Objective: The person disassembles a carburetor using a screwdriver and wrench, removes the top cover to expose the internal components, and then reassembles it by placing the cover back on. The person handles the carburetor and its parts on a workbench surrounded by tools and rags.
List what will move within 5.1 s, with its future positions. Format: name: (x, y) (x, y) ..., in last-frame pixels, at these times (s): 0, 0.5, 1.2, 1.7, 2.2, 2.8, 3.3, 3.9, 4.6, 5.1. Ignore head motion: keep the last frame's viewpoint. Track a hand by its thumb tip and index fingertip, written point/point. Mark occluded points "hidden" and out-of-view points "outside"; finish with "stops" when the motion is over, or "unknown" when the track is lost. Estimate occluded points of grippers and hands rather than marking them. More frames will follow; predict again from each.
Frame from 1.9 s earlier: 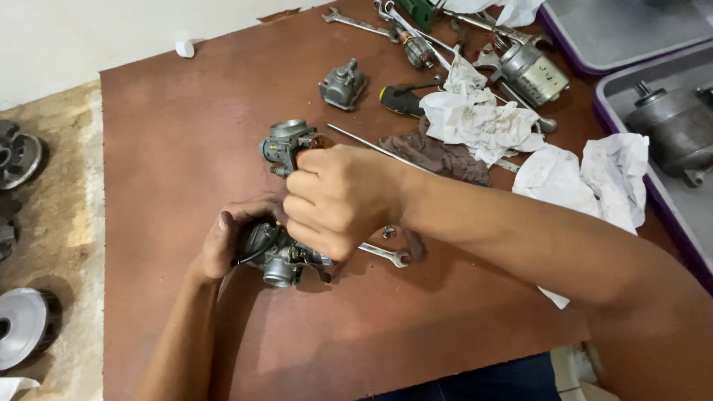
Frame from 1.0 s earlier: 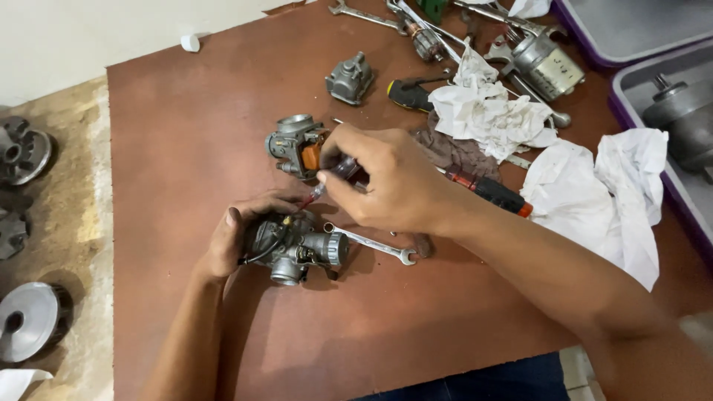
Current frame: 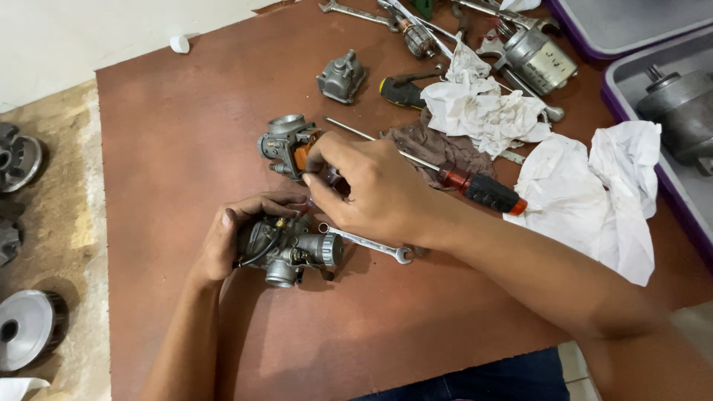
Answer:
grey carburetor with black hose: (285, 248) (286, 248) (285, 250) (285, 249) (287, 248) (287, 249) (288, 247) (288, 247) (291, 249) (282, 219)
small clear screwdriver with red cap: (326, 183) (326, 181) (309, 195) (323, 183) (324, 180) (323, 180) (319, 180) (313, 165) (303, 175) (334, 165)
left hand: (224, 215)/(297, 214) (221, 219)/(292, 218) (227, 213)/(288, 179) (225, 208)/(297, 213) (227, 212)/(295, 220) (228, 214)/(290, 223) (234, 213)/(290, 221) (240, 212)/(300, 216) (247, 215)/(291, 222) (227, 197)/(299, 191)
right hand: (308, 171)/(315, 168) (307, 172)/(312, 167) (306, 198)/(290, 181) (308, 187)/(317, 176) (306, 183)/(316, 174) (301, 182)/(314, 172) (300, 184)/(309, 167) (306, 159)/(309, 149) (288, 209)/(286, 192) (306, 176)/(305, 171)

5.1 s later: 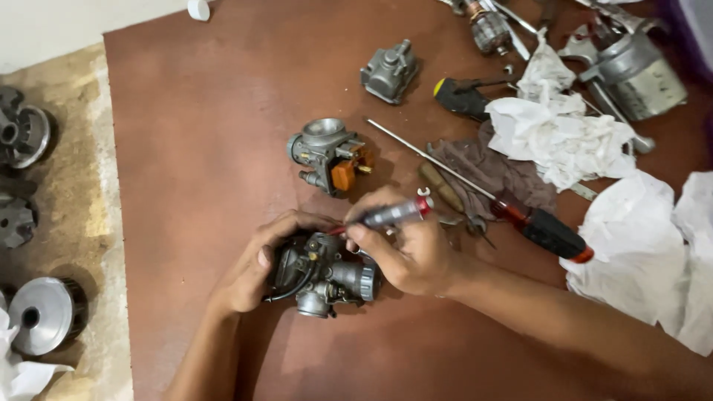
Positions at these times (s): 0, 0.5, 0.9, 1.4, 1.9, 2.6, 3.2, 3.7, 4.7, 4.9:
grey carburetor with black hose: (320, 274) (308, 247) (307, 245) (313, 251) (333, 252) (400, 244) (391, 247) (391, 250) (399, 254) (399, 254)
small clear screwdriver with red cap: (384, 216) (379, 217) (380, 222) (386, 241) (408, 229) (493, 204) stops
left hand: (262, 260)/(335, 229) (255, 232)/(327, 225) (256, 236)/(328, 227) (263, 250)/(337, 232) (283, 255)/(351, 229) (370, 250)/(403, 196) (360, 250)/(399, 197) (356, 250)/(403, 201) (364, 250)/(410, 203) (362, 250)/(408, 203)
right hand: (352, 229)/(348, 219) (353, 233)/(355, 217) (353, 237)/(357, 221) (355, 261)/(353, 238) (384, 244)/(382, 229) (479, 211)/(476, 202) (463, 216)/(486, 177) (459, 217)/(477, 180) (454, 219)/(507, 165) (456, 221)/(520, 141)

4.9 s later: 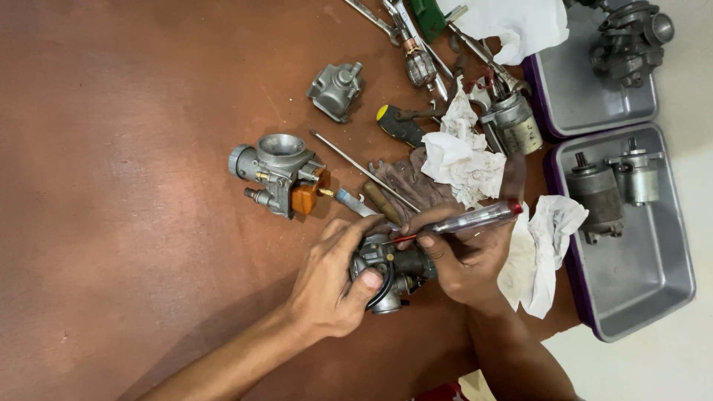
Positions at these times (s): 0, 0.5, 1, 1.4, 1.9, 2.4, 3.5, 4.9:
left hand: (375, 272)/(379, 219) (380, 273)/(383, 220) (383, 269)/(384, 221) (382, 272)/(387, 222) (383, 271)/(386, 222) (385, 271)/(388, 219) (391, 270)/(390, 221) (393, 268)/(391, 220)
right hand: (422, 237)/(486, 180) (420, 237)/(511, 177) (514, 192)/(499, 183) (519, 209)/(498, 216) (506, 206)/(498, 186) (507, 200)/(521, 173) (491, 213)/(522, 200) (485, 230)/(512, 196)

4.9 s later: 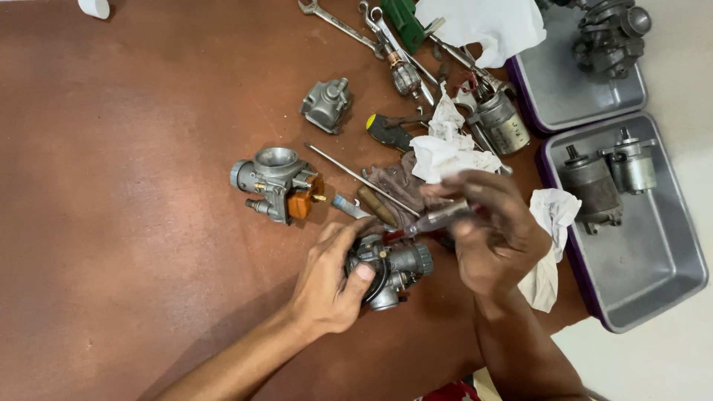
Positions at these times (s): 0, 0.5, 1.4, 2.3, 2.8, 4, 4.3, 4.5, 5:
grey carburetor with black hose: (384, 268) (384, 268) (383, 270) (383, 269) (383, 270) (384, 274) (385, 279) (385, 286) (388, 296)
small clear screwdriver with red cap: (432, 221) (435, 217) (431, 217) (432, 212) (459, 225) (429, 237) (459, 245) (448, 262) (439, 257)
small brass jet: hidden hidden hidden hidden hidden hidden (419, 221) (405, 231) hidden
left hand: (370, 265)/(373, 222) (368, 266)/(374, 222) (370, 268)/(373, 224) (368, 266)/(373, 220) (368, 268)/(372, 221) (370, 270)/(371, 220) (371, 290)/(372, 222) (371, 304)/(375, 228) (381, 328)/(387, 247)
right hand: (452, 222)/(471, 188) (465, 218)/(478, 178) (461, 217)/(471, 181) (459, 210)/(464, 168) (436, 236)/(433, 215) (402, 248)/(398, 237) (431, 229)/(440, 218) (415, 243)/(421, 231) (410, 245)/(407, 231)

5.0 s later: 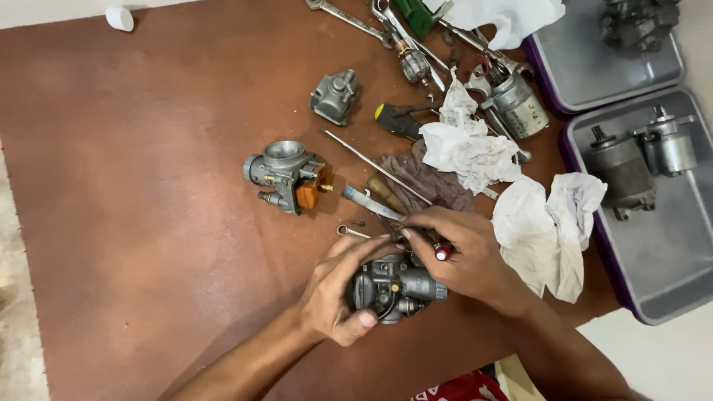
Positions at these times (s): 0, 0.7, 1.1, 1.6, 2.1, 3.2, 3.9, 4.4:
grey carburetor with black hose: (396, 287) (391, 273) stops
open carburetor with orange floats: (287, 176) (287, 176) (287, 176) (290, 182) (272, 173) (259, 168) (256, 165) (260, 161)
small clear screwdriver with red cap: (440, 247) (445, 242) (446, 231) (454, 224) (447, 220) (311, 219) (316, 216) (316, 121)
left hand: (376, 316)/(385, 238) (376, 263)/(375, 219) (343, 229)/(294, 186) (311, 218)/(282, 135) (319, 198)/(266, 151) (297, 202)/(242, 150) (298, 197)/(243, 148) (283, 198)/(237, 151)
right hand: (410, 236)/(406, 222) (417, 228)/(415, 219) (419, 223)/(415, 214) (423, 218)/(417, 208) (414, 214)/(410, 203) (278, 202)/(267, 198) (290, 200)/(273, 197) (299, 138)/(287, 61)

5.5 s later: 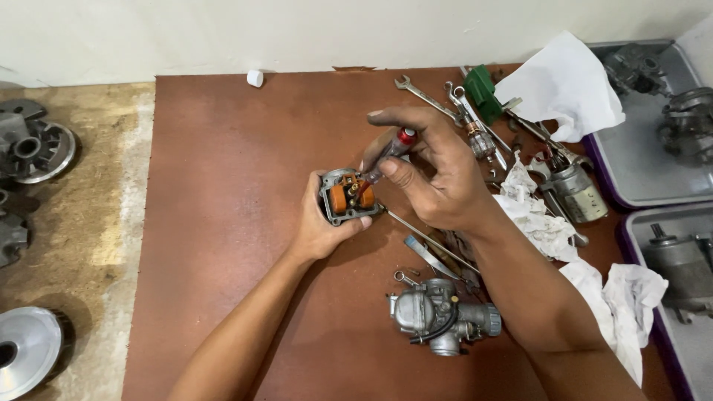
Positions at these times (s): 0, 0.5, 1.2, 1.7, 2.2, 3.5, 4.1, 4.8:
small clear screwdriver with red cap: (384, 160) (380, 162) (380, 161) (386, 170) (382, 175) (376, 167) (368, 165) (400, 162)
right hand: (378, 167)/(377, 117) (373, 172)/(373, 127) (391, 161)/(373, 134) (377, 176)/(379, 154) (390, 176)/(378, 151) (365, 184)/(363, 148) (354, 172)/(364, 147) (396, 164)/(406, 119)

